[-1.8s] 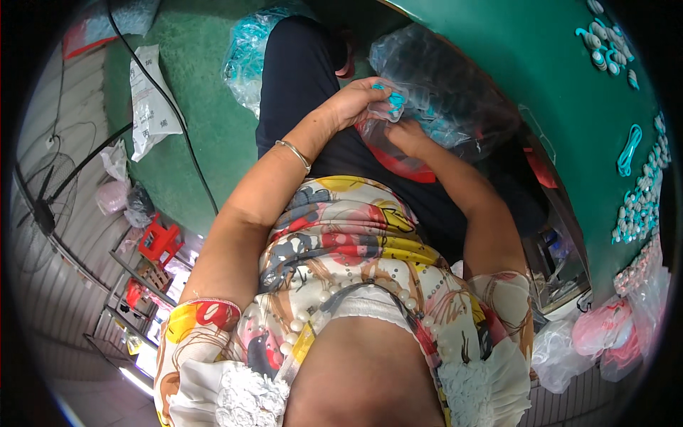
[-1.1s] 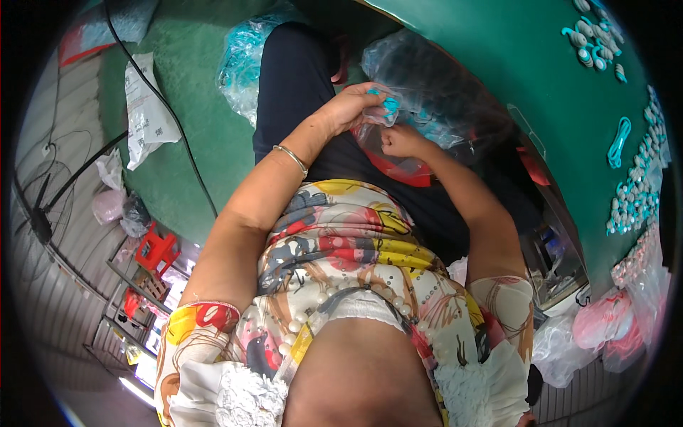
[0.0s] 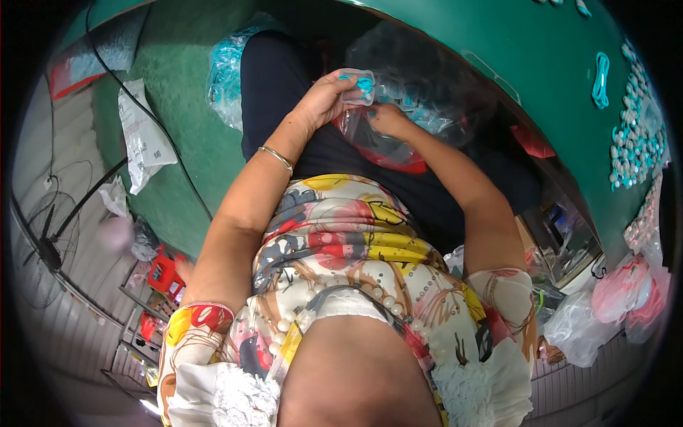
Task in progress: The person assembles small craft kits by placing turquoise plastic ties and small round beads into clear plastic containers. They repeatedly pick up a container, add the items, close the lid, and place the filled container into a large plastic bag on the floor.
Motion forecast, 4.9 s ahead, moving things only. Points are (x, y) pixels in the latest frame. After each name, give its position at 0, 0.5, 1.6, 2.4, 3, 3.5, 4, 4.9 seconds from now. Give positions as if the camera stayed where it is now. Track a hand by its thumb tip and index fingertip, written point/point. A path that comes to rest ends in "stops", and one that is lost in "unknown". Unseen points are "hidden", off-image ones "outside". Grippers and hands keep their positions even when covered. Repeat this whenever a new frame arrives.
clear plastic case with turquoise cord: (357, 88) (356, 92) (358, 95) (363, 95) (416, 114) outside outside (491, 8)
clear hinged plastic case: hidden hidden hidden hidden (515, 199) (575, 50) (580, 50) (590, 50)
large clear bag of filled cases: (411, 101) (401, 115) (395, 135) (409, 94) (401, 126) stops
left hand: (355, 76)/(363, 73) (351, 81)/(361, 78) (354, 84)/(363, 80) (361, 84)/(371, 77) (423, 97)/(441, 86) outside outside (460, 36)/outside
right hand: (368, 120)/(369, 113) (354, 93)/(344, 90) (370, 121)/(367, 117) (385, 99)/(384, 98) (516, 220)/(519, 220) (567, 81)/(578, 71) (538, 2)/outside (527, 48)/(540, 41)

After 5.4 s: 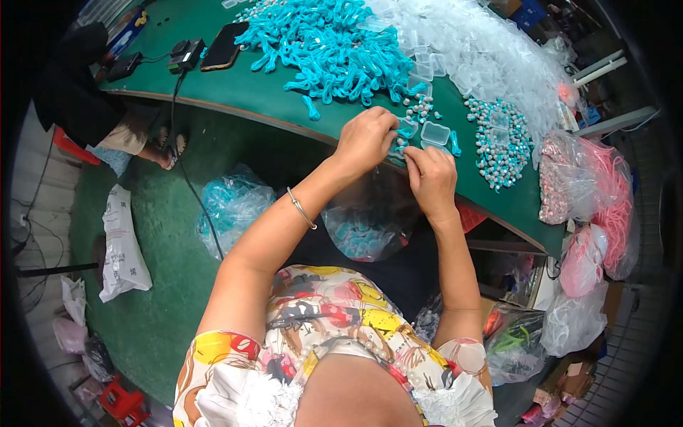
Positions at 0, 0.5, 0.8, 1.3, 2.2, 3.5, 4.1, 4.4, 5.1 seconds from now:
left hand: (393, 133)/(394, 127) (393, 133)/(393, 125) (394, 133)/(394, 125) (396, 133)/(395, 125) (396, 133)/(396, 126) (396, 137)/(396, 127) (398, 154)/(398, 117) (399, 153)/(397, 121) (388, 152)/(383, 135)
right hand: (407, 158)/(408, 152) (403, 155)/(406, 152) (403, 149)/(409, 148) (405, 142)/(408, 145) (411, 143)/(414, 140) (408, 136)/(408, 123) (409, 141)/(411, 132) (414, 137)/(416, 129) (407, 149)/(410, 139)

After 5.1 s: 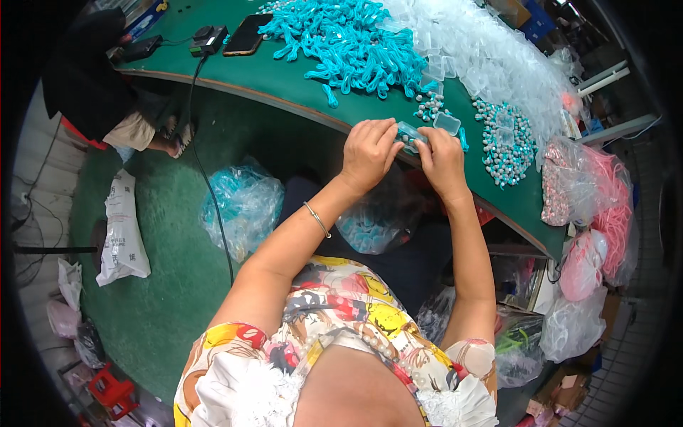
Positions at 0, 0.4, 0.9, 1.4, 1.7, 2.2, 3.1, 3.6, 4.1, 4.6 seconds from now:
clear plastic case with turquoise cord: (410, 137) (407, 136) (404, 139) (402, 152) (402, 168) (408, 163) (398, 127) (404, 142) (409, 157) hidden
left hand: (400, 143)/(396, 126) (397, 147)/(397, 129) (385, 156)/(388, 128) (393, 160)/(399, 141) (395, 172)/(397, 159) (398, 168)/(405, 152) (404, 87)/(418, 71) (421, 146)/(436, 114) (395, 164)/(408, 143) (361, 235)/(371, 221)
right hand: (417, 142)/(421, 132) (412, 143)/(418, 133) (406, 153)/(414, 139) (403, 161)/(409, 145) (401, 173)/(408, 163) (411, 177)/(416, 158) (392, 210)/(391, 205) (379, 213)/(377, 210) (406, 213)/(404, 202) (402, 213)/(402, 205)

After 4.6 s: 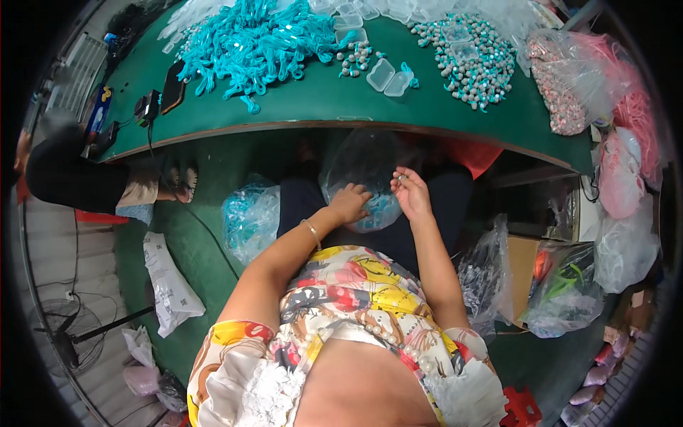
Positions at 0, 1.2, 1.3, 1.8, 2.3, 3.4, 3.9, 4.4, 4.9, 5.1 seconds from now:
clear hinged plastic case: (390, 79) (390, 79) (390, 79) (390, 79) (390, 79) (385, 92) stops
coiled turquoise cord: (410, 75) (410, 75) (410, 75) (410, 75) (410, 75) (410, 75) (414, 72) (427, 80) (385, 100) (382, 98)
gray and turquoise bead: hidden (392, 89) (390, 84) (382, 76) (374, 80) hidden (382, 109) (381, 106) hidden hidden
gray and turquoise bead: (402, 178) (405, 86) (398, 82) (394, 79) (398, 73) hidden (395, 108) (397, 106) hidden hidden
left hand: (366, 212)/(372, 195) (386, 98)/(383, 86) (388, 91)/(386, 83) (377, 79)/(380, 72) (377, 79)/(376, 73) (379, 110)/(375, 98) (385, 118)/(377, 101) (385, 117)/(372, 90) (384, 116)/(372, 76) (384, 116)/(372, 78)
right hand: (400, 176)/(397, 167) (397, 90)/(394, 77) (392, 84)/(388, 73) (389, 79)/(386, 70) (394, 75)/(392, 66) (393, 106)/(396, 102) (419, 79)/(425, 70) (434, 87)/(431, 73) (406, 104)/(395, 94) (404, 104)/(393, 95)

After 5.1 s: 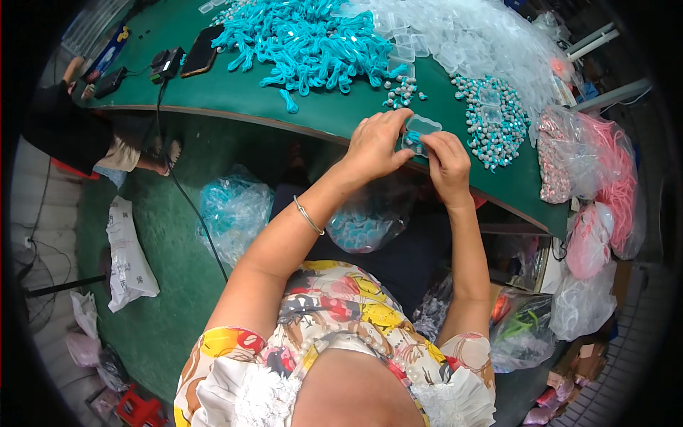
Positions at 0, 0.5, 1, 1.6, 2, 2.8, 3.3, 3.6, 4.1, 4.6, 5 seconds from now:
clear hinged plastic case: (420, 135) (420, 132) (420, 136) (417, 144) (411, 148) hidden hidden hidden hidden hidden hidden
clear hinged plastic case: (491, 106) (491, 106) (491, 106) (491, 106) (491, 106) (492, 96) (419, 129) (420, 130) (418, 131) (421, 131) (413, 129)
left hand: (409, 153)/(410, 115) (408, 153)/(408, 114) (410, 152)/(411, 112) (408, 149)/(410, 132) (403, 150)/(403, 139) (357, 213)/(366, 202) (389, 119)/(392, 109) (385, 103)/(383, 99) (373, 107)/(374, 104) (411, 135)/(410, 125) (407, 142)/(407, 126)
right hand: (429, 147)/(425, 138) (428, 150)/(418, 140) (445, 153)/(443, 138) (421, 149)/(424, 135) (414, 154)/(415, 142) (501, 101)/(504, 97) (429, 133)/(430, 131) (429, 135)/(430, 132) (459, 110)/(461, 105) (435, 143)/(437, 133) (421, 143)/(418, 136)

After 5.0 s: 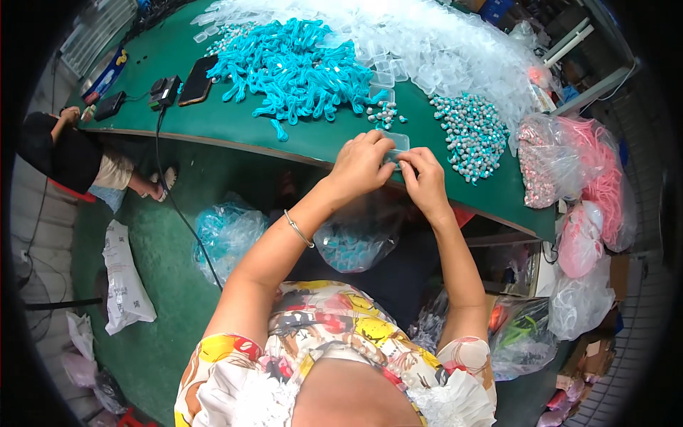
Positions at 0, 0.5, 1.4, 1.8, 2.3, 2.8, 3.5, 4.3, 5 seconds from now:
clear hinged plastic case: (396, 151) (393, 158) (395, 152) (392, 152) (393, 152) (395, 156) (393, 160) (391, 168) (388, 201)
coiled turquoise cord: (377, 98) (377, 98) (400, 134) (394, 154) (393, 157) (393, 160) (392, 164) hidden hidden
left hand: (390, 163)/(390, 148) (388, 172)/(388, 151) (389, 173)/(388, 151) (388, 171)/(385, 142) (389, 172)/(387, 144) (389, 173)/(389, 142) (384, 173)/(380, 155) (381, 176)/(388, 155) (380, 205)/(375, 197)
right hand: (403, 163)/(401, 157) (382, 120)/(380, 114) (414, 137)/(412, 133) (412, 157)/(410, 150) (408, 146)/(407, 140) (404, 155)/(413, 142) (402, 161)/(408, 153) (393, 182)/(399, 164) (396, 96)/(396, 83)

